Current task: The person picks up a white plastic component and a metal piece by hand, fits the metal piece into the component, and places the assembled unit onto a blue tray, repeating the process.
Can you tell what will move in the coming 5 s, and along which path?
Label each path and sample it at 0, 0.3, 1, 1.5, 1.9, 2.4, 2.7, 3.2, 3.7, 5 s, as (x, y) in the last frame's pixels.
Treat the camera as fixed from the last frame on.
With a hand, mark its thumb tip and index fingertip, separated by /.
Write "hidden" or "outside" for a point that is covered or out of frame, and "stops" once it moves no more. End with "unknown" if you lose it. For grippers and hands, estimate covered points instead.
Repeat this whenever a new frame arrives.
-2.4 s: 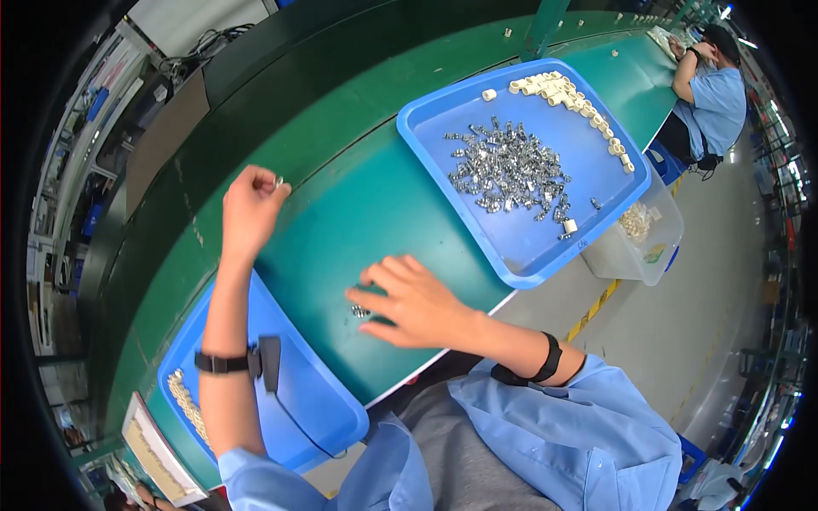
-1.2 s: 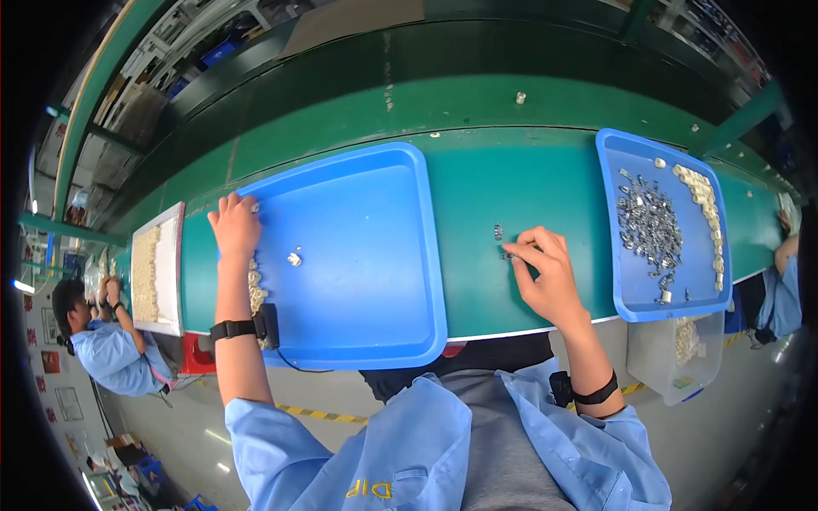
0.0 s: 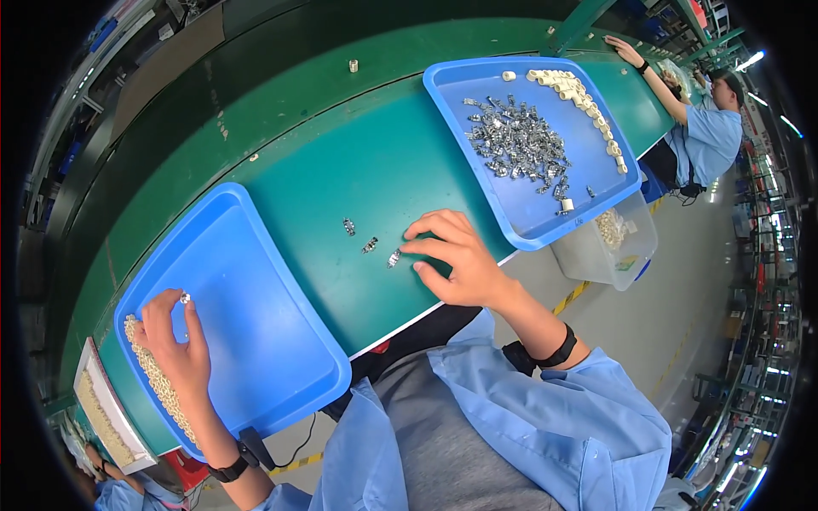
white plastic socket: (185, 298) (221, 316) (333, 349) (343, 381) (346, 380) (298, 307) (276, 268) (272, 121) (287, 108) (334, 86)
small metal clip: (394, 258) (388, 263) (374, 317) (354, 390) (357, 388) (299, 303) (280, 270) hidden hidden hidden
small metal clip: (369, 245) (369, 245) (369, 245) (369, 245) (369, 245) (369, 245) (369, 245) (367, 251) (378, 237) (390, 236)
left hand: (185, 306)/(178, 294) (221, 323)/(215, 309) (332, 356)/(332, 330) (332, 388)/(342, 362) (338, 388)/(347, 362) (344, 364)/(341, 335) (278, 274)/(271, 252) (271, 125)/(270, 113) (288, 114)/(287, 102) (144, 326)/(137, 330)
right hand: (420, 263)/(408, 251) (410, 260)/(402, 250) (392, 313)/(383, 303) (384, 378)/(369, 377) (383, 373)/(368, 371) (378, 365)/(353, 359) (390, 246)/(373, 222) (380, 252)/(371, 239) (388, 242)/(384, 238) (401, 236)/(394, 230)

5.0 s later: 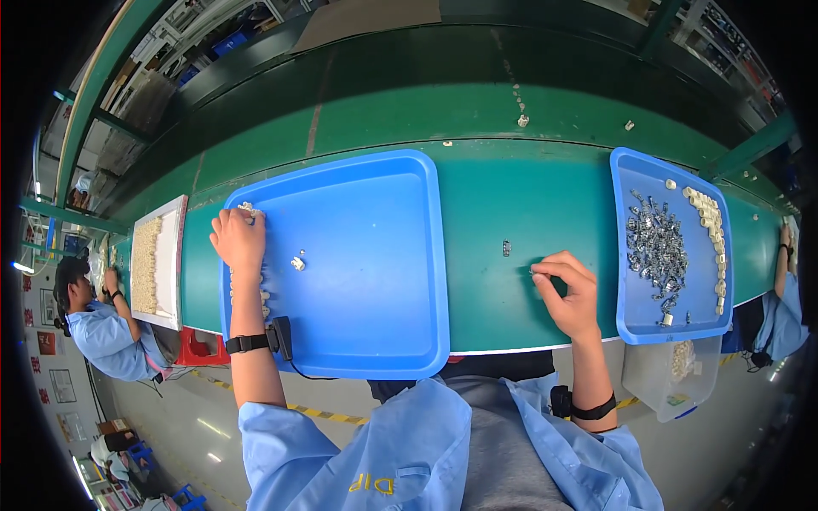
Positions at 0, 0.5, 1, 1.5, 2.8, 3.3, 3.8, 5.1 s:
white plastic socket: (249, 216) (253, 209) (495, 329) (499, 369) (527, 384) (555, 347) (588, 260) (603, 146)
small metal clip: (532, 272) (527, 268) (502, 327) hidden hidden (480, 328) hidden hidden
small metal clip: (506, 248) (506, 248) (506, 248) (506, 248) (506, 248) (506, 248) hidden (517, 267)
left hand: (255, 218)/(245, 217) (260, 206)/(253, 199) (402, 305)/(421, 289) (413, 305)/(433, 325) (422, 325)/(449, 329) (448, 303)/(460, 282) (493, 262)/(512, 237) (317, 167)/(312, 153)
right hand: (540, 276)/(538, 269) (532, 278)/(529, 271) (504, 321)/(499, 313) (461, 369)/(458, 366) (474, 373)/(471, 372) (481, 334)/(481, 318) (518, 276)/(523, 252) (515, 273)/(519, 267)

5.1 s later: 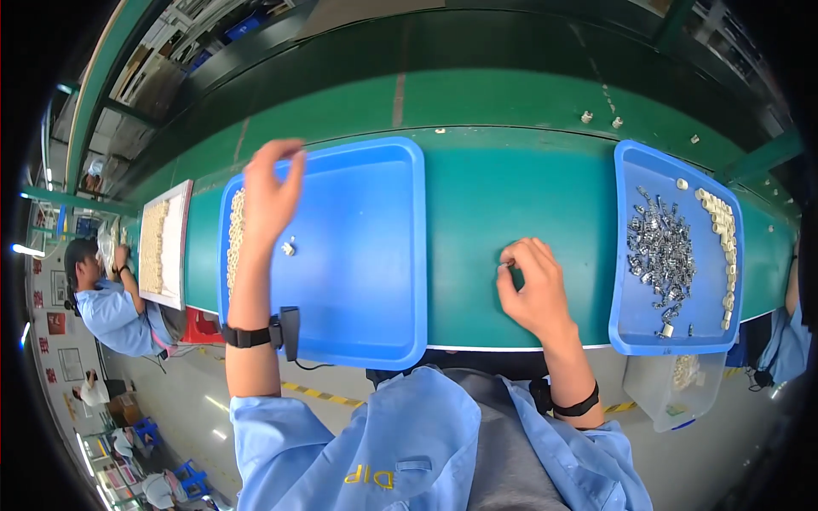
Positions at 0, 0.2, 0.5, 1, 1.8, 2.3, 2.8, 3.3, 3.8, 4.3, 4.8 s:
white plastic socket: hidden hidden (246, 203) (242, 206) (383, 315) (415, 335) (389, 361) (347, 414) (345, 418) (361, 414) (393, 418)
small metal clip: (506, 263) (517, 263) (510, 261) (497, 258) (509, 280) (496, 287) (424, 360) (342, 428) (337, 430) (364, 419) (393, 429)
left hand: (306, 157)/(301, 144) (243, 208)/(236, 201) (255, 202)/(246, 197) (255, 192)/(251, 194) (392, 317)/(388, 301) (424, 340)/(420, 324) (400, 363)/(398, 345) (357, 413)/(347, 397) (356, 419)/(346, 407) (371, 416)/(366, 391) (397, 423)/(399, 399)
right hand: (505, 269)/(509, 263) (505, 264)/(508, 261) (510, 261)/(514, 260) (510, 266)/(501, 252) (522, 270)/(519, 263) (502, 292)/(505, 281) (440, 365)/(437, 352) (369, 422)/(347, 424) (365, 424)/(338, 429) (377, 410)/(354, 409) (400, 432)/(388, 429)

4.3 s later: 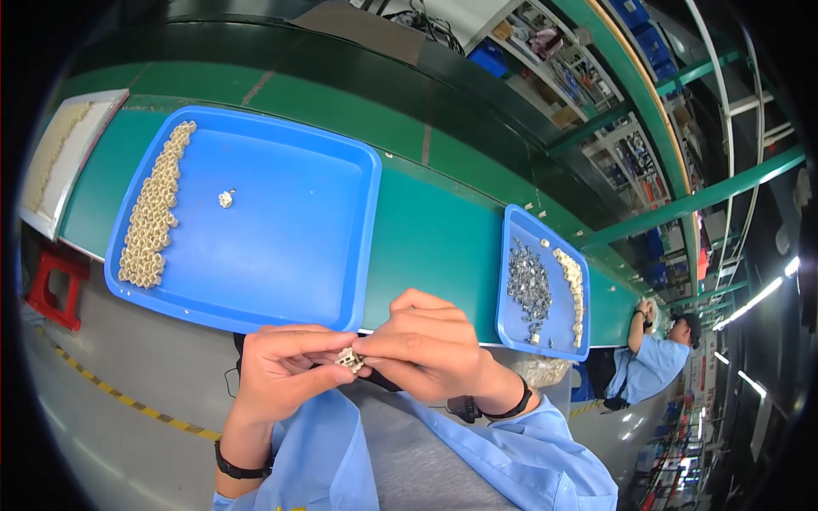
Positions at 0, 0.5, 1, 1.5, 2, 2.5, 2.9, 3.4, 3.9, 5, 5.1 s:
white plastic socket: (349, 360) (349, 382) (333, 392) (323, 403) (333, 372) (467, 266) (511, 180) (506, 188) (541, 212) stops
small metal clip: (357, 364) (393, 369) (393, 365) (393, 361) (393, 356) hidden hidden hidden hidden hidden hidden
handful of small metal clips: (529, 284) (529, 284) (529, 284) (529, 284) (529, 284) (529, 284) (529, 284) (527, 279) (527, 288) (437, 252) (436, 255)
left hand: (346, 371)/(351, 337) (372, 379)/(380, 347) (371, 384)/(379, 349) (364, 390)/(367, 358) (369, 362)/(375, 325) (443, 268)/(452, 259) (487, 177)/(487, 174) (491, 188)/(490, 180) (488, 145)/(491, 128) (163, 216)/(155, 203) (166, 214)/(157, 200)
right hand: (366, 355)/(359, 343) (405, 366)/(408, 355) (414, 364)/(412, 366) (414, 366)/(412, 372) (415, 354)/(422, 348) (475, 311)/(487, 291) (531, 316)/(556, 295) (504, 290)/(529, 263) (512, 289)/(521, 283) (422, 244)/(442, 231) (421, 247)/(442, 233)

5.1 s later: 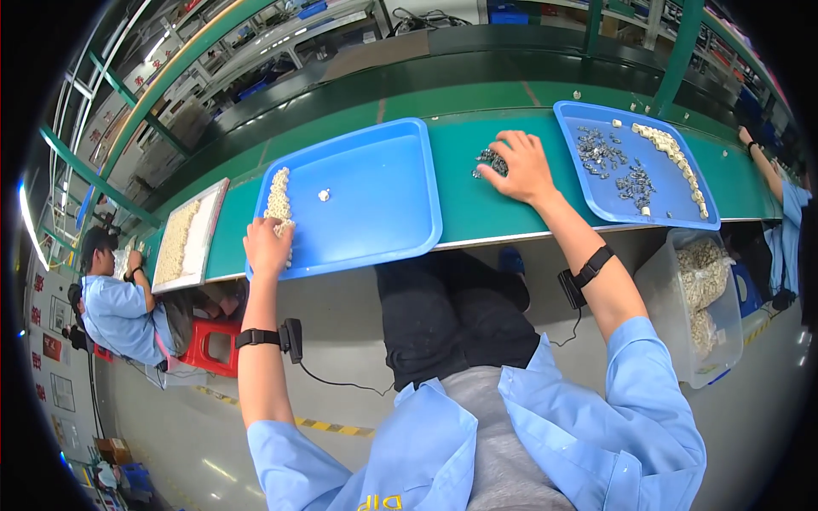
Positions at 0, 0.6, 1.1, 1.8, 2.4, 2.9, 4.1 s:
white plastic socket: (280, 229) (284, 221) (365, 192) (468, 236) (483, 248) hidden (441, 198)
small metal clip: hidden hidden (476, 166) (491, 200) (495, 227) hidden (432, 216)
left hand: (286, 229)/(277, 224) (290, 226)/(283, 220) (347, 210)/(342, 194) (468, 240)/(464, 218) (478, 246)/(480, 230) (481, 251)/(482, 235) (427, 218)/(429, 199)
right hand: (485, 166)/(498, 148) (489, 164)/(490, 161) (485, 169)/(481, 159) (490, 191)/(488, 190) (492, 221)/(512, 224) (495, 229)/(520, 232) (509, 193)/(510, 178)

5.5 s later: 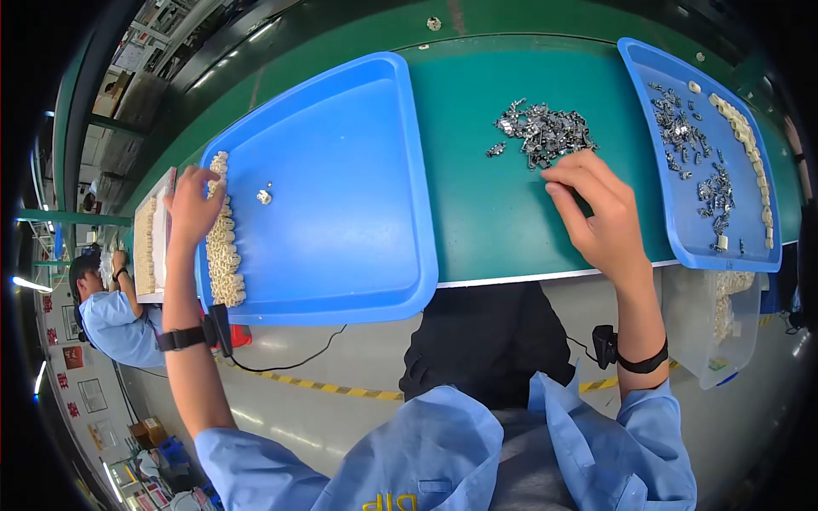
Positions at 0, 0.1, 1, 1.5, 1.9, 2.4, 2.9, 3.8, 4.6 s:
white plastic socket: hidden (211, 201) (264, 219) (496, 319) (501, 344) (509, 349) (531, 350) (515, 351) (465, 9)
small metal clip: (546, 175) (541, 183) (528, 186) (544, 318) (527, 350) (536, 358) (536, 357) (520, 357) hidden
left hand: (220, 186)/(215, 183) (220, 198)/(213, 196) (263, 230)/(248, 209) (495, 339)/(495, 300) (497, 355)/(499, 315) (503, 362)/(508, 322) (517, 365)/(521, 328) (509, 364)/(516, 323) (470, 12)/(463, 3)
right hand: (556, 188)/(552, 177) (552, 188)/(549, 179) (543, 196)/(535, 190) (556, 322)/(553, 308) (537, 351)/(535, 342) (546, 358)/(545, 354) (556, 360)/(559, 352) (540, 352)/(534, 345) (573, 178)/(579, 151)

